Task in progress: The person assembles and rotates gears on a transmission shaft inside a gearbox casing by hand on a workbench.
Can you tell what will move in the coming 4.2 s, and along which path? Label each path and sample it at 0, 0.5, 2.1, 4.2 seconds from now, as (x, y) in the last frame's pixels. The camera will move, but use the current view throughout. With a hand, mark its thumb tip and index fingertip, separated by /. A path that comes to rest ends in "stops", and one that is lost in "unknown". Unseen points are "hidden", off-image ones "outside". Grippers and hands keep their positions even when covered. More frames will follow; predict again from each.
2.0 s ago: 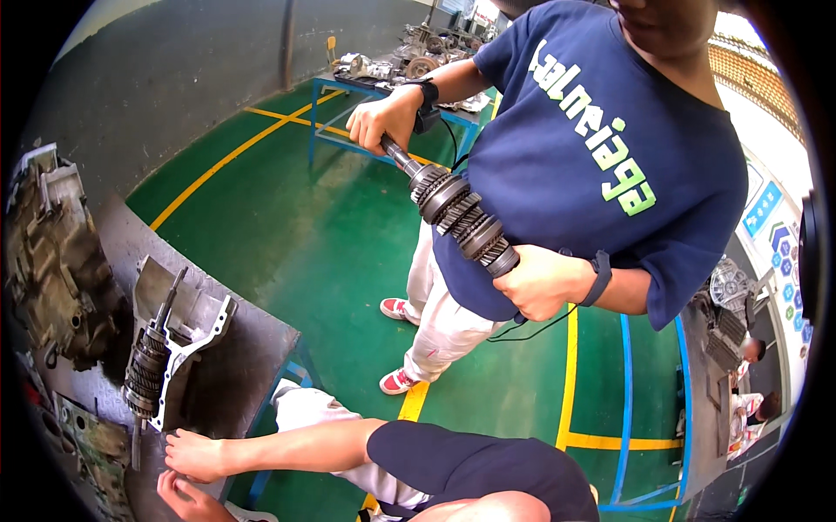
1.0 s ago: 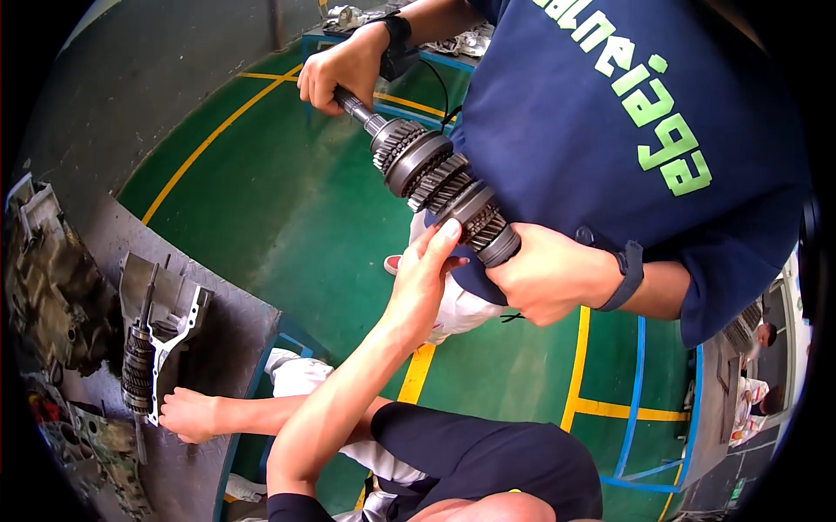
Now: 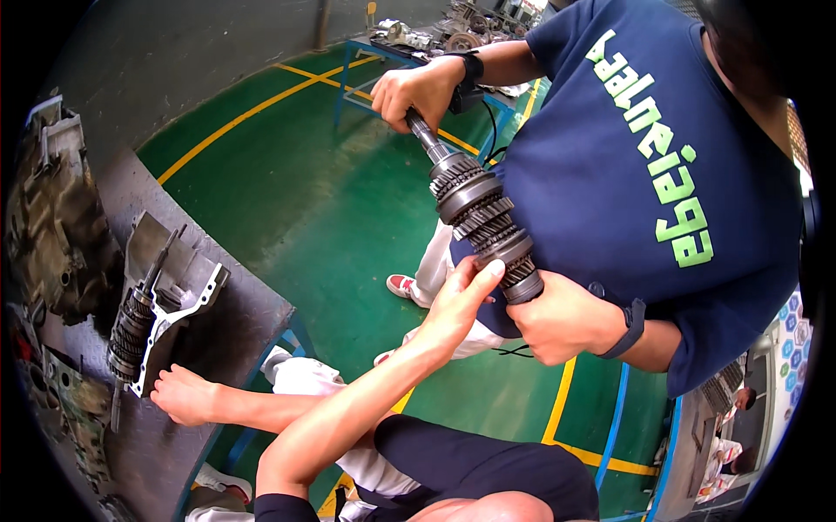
steel transmission shaft with gears: (481, 217) (485, 216) (512, 174) hidden
left hand: (493, 262)/(502, 254) (493, 277)/(491, 263) (148, 449)/(159, 436) (173, 437)/(181, 414)
right hand: (540, 318)/(551, 311) (524, 300)/(539, 304) (159, 435)/(159, 438) (206, 431)/(201, 430)

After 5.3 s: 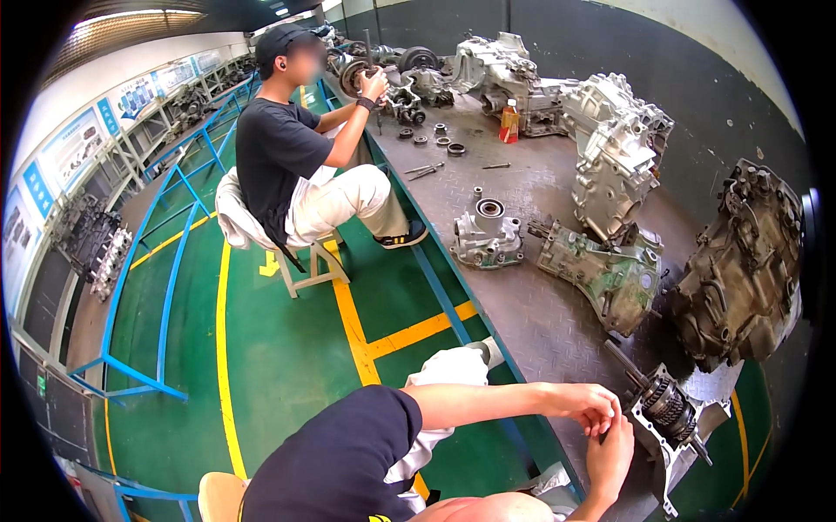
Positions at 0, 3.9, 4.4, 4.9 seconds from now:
right hand: (595, 430)/(607, 416) (582, 434)/(593, 429) (580, 436)/(592, 429) (582, 431)/(597, 419)

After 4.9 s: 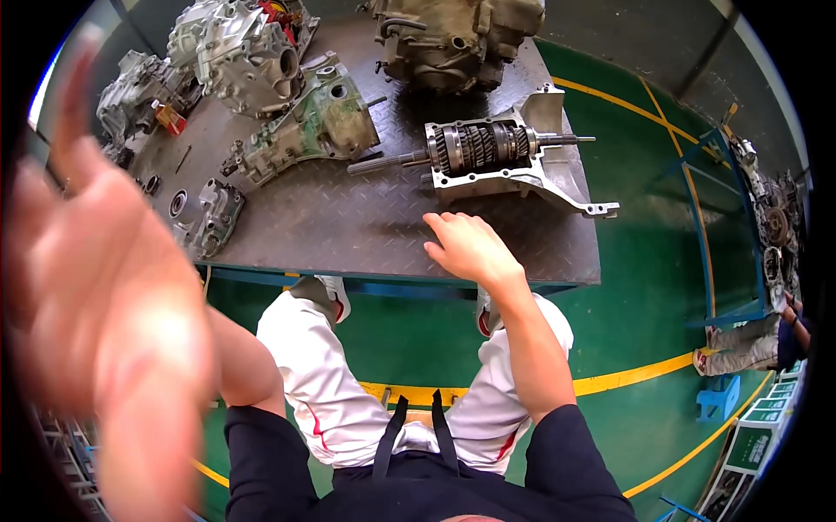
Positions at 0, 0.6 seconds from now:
right hand: (432, 246)/(434, 224) (415, 276)/(407, 243)

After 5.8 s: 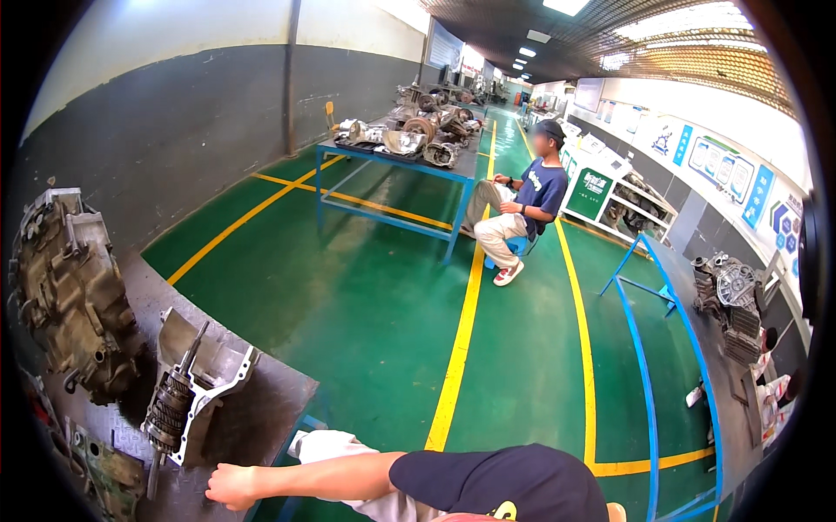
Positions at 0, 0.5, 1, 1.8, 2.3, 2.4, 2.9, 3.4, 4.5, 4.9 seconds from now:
right hand: (232, 502)/(222, 494) (219, 502)/(211, 494) (223, 500)/(219, 496) (229, 480)/(207, 469) (231, 487)/(210, 476) (231, 487)/(209, 476) (237, 494)/(212, 485) (242, 492)/(217, 484) (249, 500)/(228, 495) outside

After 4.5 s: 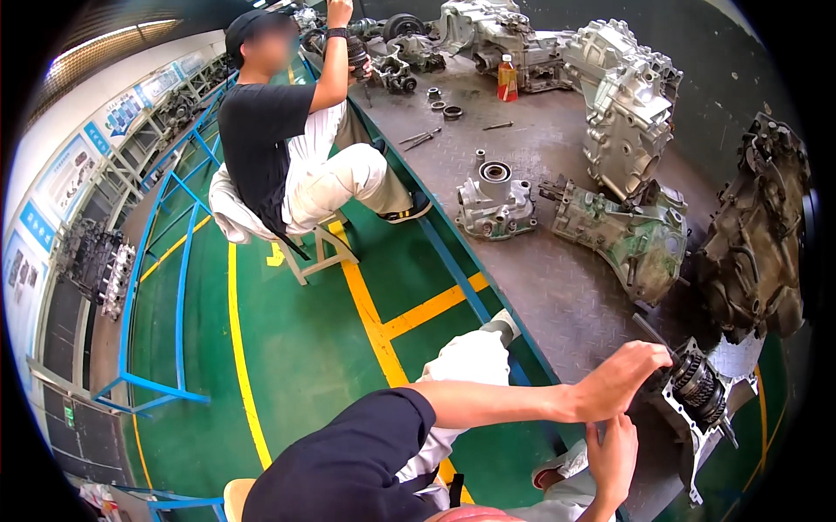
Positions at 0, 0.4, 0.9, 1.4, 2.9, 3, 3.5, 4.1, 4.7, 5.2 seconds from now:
left hand: (644, 384)/(667, 366) (641, 430)/(670, 409) (640, 424)/(663, 402) (635, 427)/(659, 402) (615, 414)/(636, 386) (630, 427)/(654, 400) (633, 428)/(658, 402) (632, 428)/(658, 400) (633, 427)/(658, 399) (647, 392)/(647, 380)
right hand: (594, 433)/(606, 412) (581, 436)/(601, 397) (587, 429)/(607, 396) (585, 432)/(603, 400) (562, 426)/(576, 390) (574, 434)/(591, 397) (578, 432)/(594, 400) (582, 420)/(592, 399) (584, 412)/(591, 398) (624, 405)/(639, 386)

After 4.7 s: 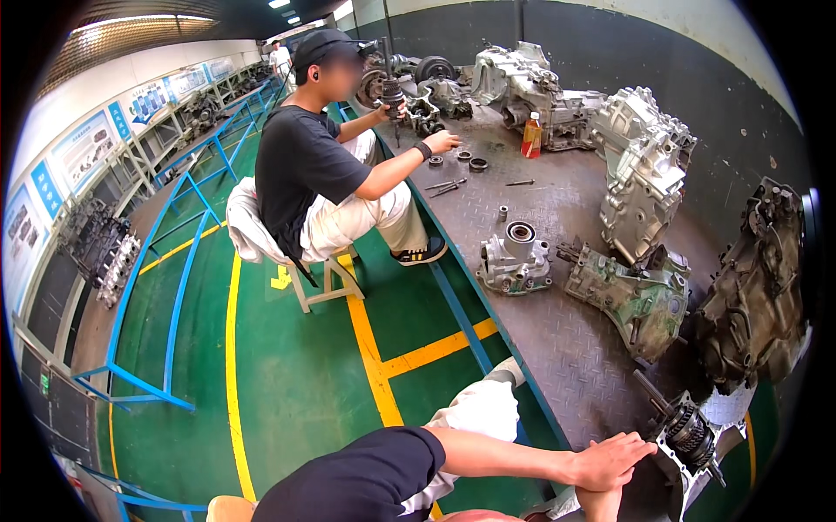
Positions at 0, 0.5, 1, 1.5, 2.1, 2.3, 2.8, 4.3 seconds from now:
left hand: (627, 471)/(652, 446) (643, 439)/(644, 429) (640, 467)/(618, 490) (633, 464)/(613, 489) (632, 470)/(615, 491) (629, 473)/(614, 492) stops
right hand: (583, 457)/(590, 445) (620, 451)/(635, 434) (676, 457)/(660, 428) (683, 464)/(654, 429) (685, 470)/(655, 434) (683, 468)/(649, 435) (688, 471)/(662, 435) (680, 467)/(665, 430)

